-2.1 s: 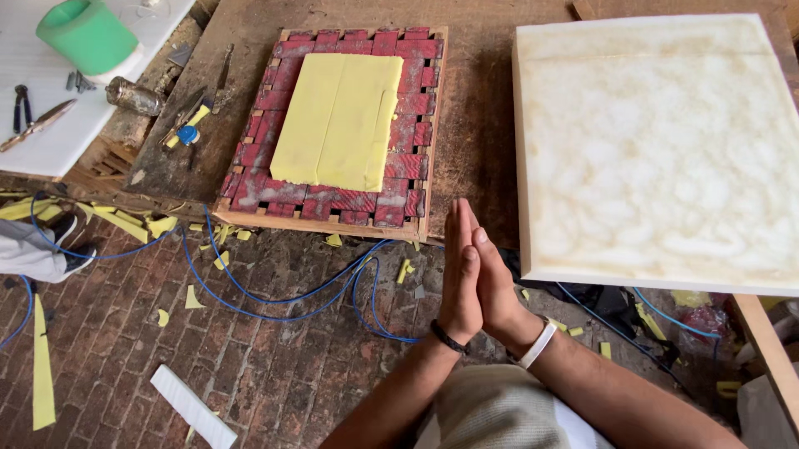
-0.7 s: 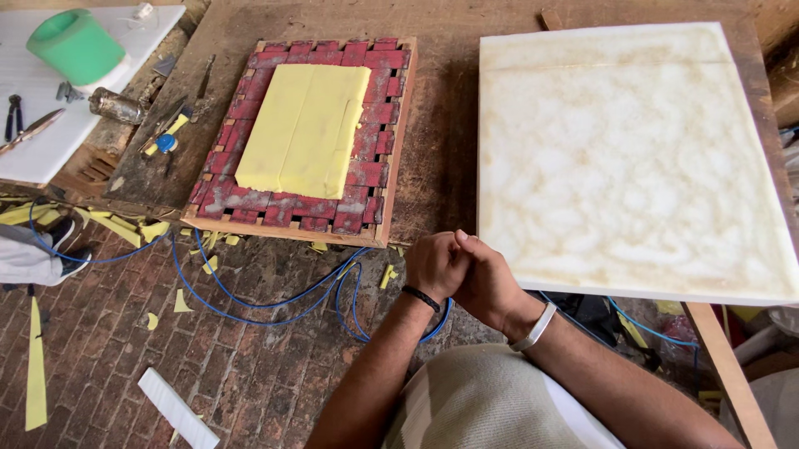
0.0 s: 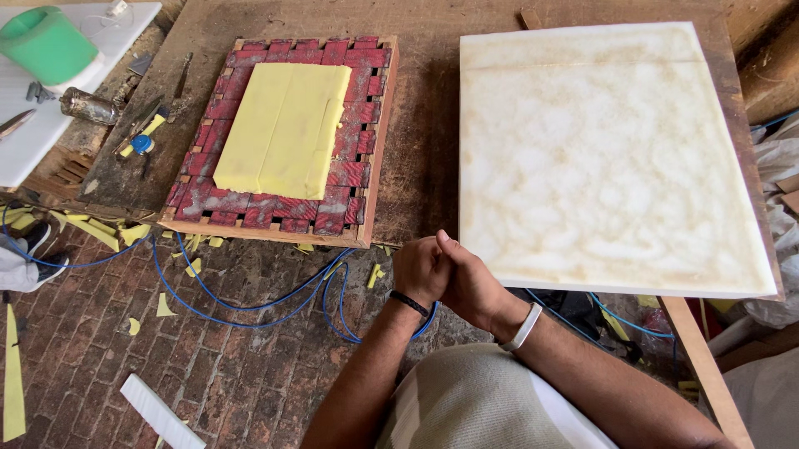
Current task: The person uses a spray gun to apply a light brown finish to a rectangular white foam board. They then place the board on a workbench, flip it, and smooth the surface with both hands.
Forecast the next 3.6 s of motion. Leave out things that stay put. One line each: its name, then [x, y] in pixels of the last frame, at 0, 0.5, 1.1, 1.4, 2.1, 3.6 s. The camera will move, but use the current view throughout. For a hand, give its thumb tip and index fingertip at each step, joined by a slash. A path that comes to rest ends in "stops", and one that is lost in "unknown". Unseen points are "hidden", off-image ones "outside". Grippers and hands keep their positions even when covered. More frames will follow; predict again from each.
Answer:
large white foam slab: [604, 152] [604, 152] [604, 152] [604, 152] [623, 151] [479, 6]
left hand: [454, 237]/[443, 260] [459, 238]/[443, 262] [464, 244]/[452, 223] [530, 300]/[524, 311] [624, 330]/[613, 336] [503, 205]/[462, 166]
right hand: [446, 230]/[414, 257] [450, 228]/[412, 253] [505, 222]/[479, 222] [613, 284]/[592, 278] [700, 276]/[654, 267] [444, 227]/[455, 220]

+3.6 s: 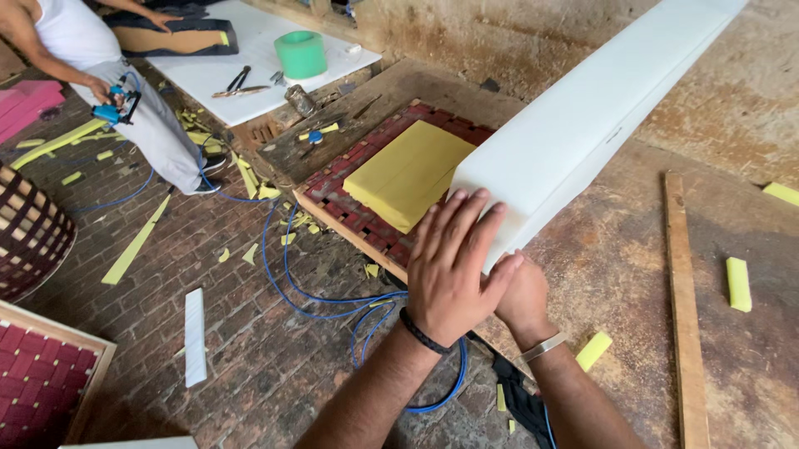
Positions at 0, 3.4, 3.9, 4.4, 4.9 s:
large white foam slab: [597, 122] [394, 106] [393, 107] [397, 114] [392, 116]
left hand: [514, 256]/[495, 207] [301, 142]/[302, 143] [299, 144]/[299, 141] [317, 147]/[318, 127] [354, 166]/[363, 139]
right hand: [478, 272]/[491, 274] [476, 104]/[481, 113] [476, 105]/[481, 113] [495, 120]/[498, 125] [494, 123]/[502, 135]

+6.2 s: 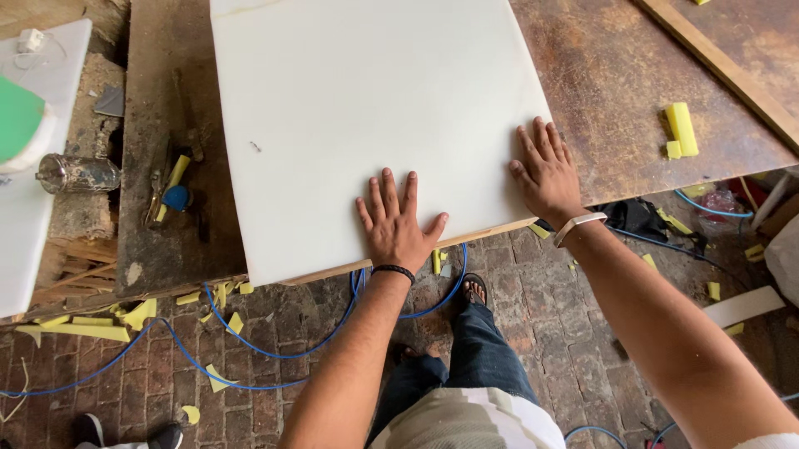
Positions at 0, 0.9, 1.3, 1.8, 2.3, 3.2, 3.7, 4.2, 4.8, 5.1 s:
large white foam slab: [377, 102] [364, 97] [357, 96] [333, 79] [330, 66] [329, 54] [320, 58] [299, 59] [322, 75] [328, 72]
left hand: [444, 216]/[410, 173] [359, 226]/[326, 197] [277, 199]/[239, 180] [261, 153]/[247, 158] [269, 155]/[261, 135] [306, 167]/[297, 148] [294, 159]/[281, 139] [278, 147]/[262, 127] [313, 181]/[302, 153] [307, 191]/[300, 156]
right hand: [516, 161]/[525, 126] [384, 192]/[387, 143] [329, 157]/[349, 107] [351, 121]/[388, 88] [288, 37]/outside [234, 17]/outside [234, 21]/outside [250, 95]/[258, 58] [258, 107]/[259, 73] [282, 144]/[275, 112]

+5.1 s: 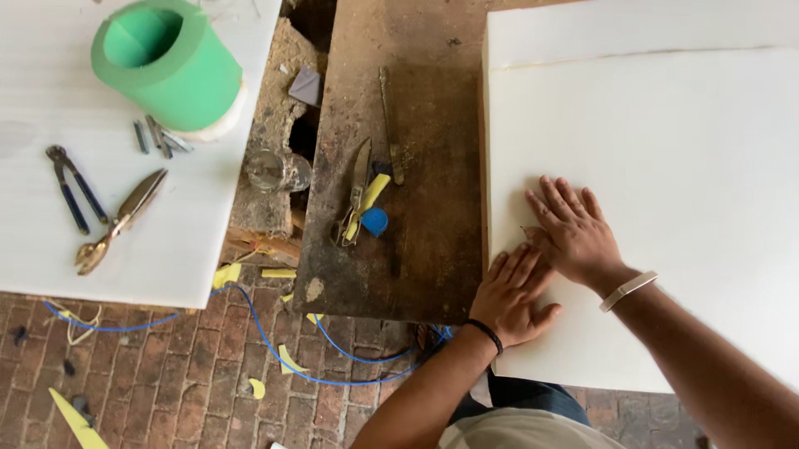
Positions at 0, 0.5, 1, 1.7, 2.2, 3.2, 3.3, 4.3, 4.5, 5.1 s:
large white foam slab: [655, 181] [696, 236] [678, 229] [653, 188] [688, 174] [706, 181] [709, 193] [701, 210] [695, 233] [730, 239]
left hand: [559, 304]/[550, 252] [590, 312]/[566, 254] [715, 237]/[677, 176] [757, 64]/[713, 31] [740, 82]/[702, 49] outside/[759, 171] [798, 213]/[761, 177] outside/[768, 271] outside/[773, 291] outside
right hand: [529, 229]/[529, 187] [700, 272]/[726, 232] outside outside outside/[798, 58] [755, 155]/[731, 118] [767, 172]/[744, 133] [775, 300]/[740, 242] [763, 303]/[745, 243] [785, 372]/[782, 311]

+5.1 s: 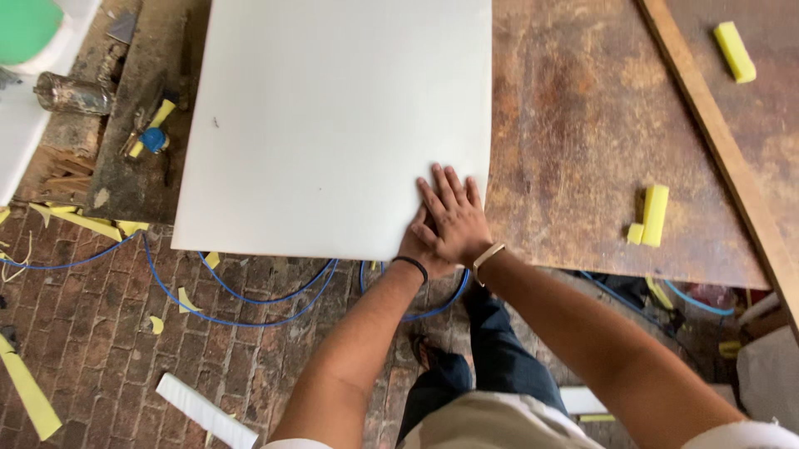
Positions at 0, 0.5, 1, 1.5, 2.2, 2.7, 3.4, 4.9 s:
large white foam slab: [343, 106] [324, 98] [323, 124] [327, 117] [329, 105] [339, 87] [368, 77] [383, 50]
left hand: [472, 248]/[470, 192] [349, 191]/[324, 150] [347, 235]/[318, 193] [274, 206]/[236, 170] [254, 108]/[239, 68] [260, 74]/[246, 35] outside outside
right hand: [414, 224]/[422, 177] [306, 212]/[301, 168] [311, 265]/[292, 219] [280, 207]/[283, 156] [346, 97]/[385, 60] [372, 87]/[413, 49] outside outside

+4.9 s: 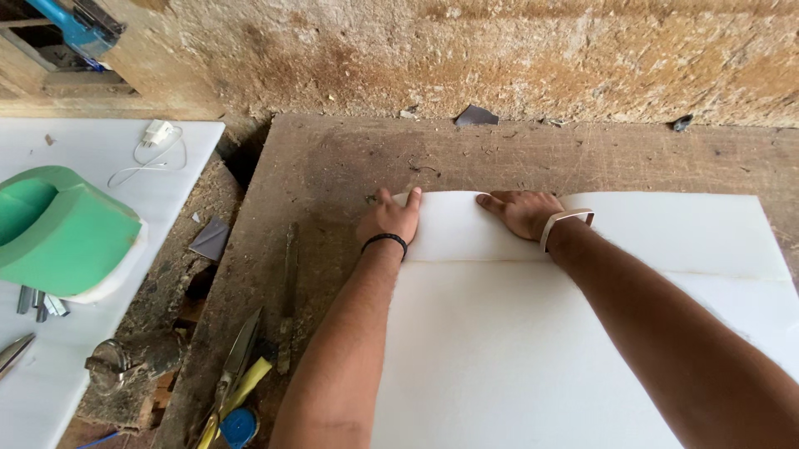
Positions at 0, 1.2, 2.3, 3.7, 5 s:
large white foam slab: [593, 349] [560, 386] outside outside outside
left hand: [419, 191]/[383, 192] [540, 270]/[485, 216] outside outside outside
right hand: [483, 199]/[492, 199] [653, 252]/[666, 205] outside outside outside

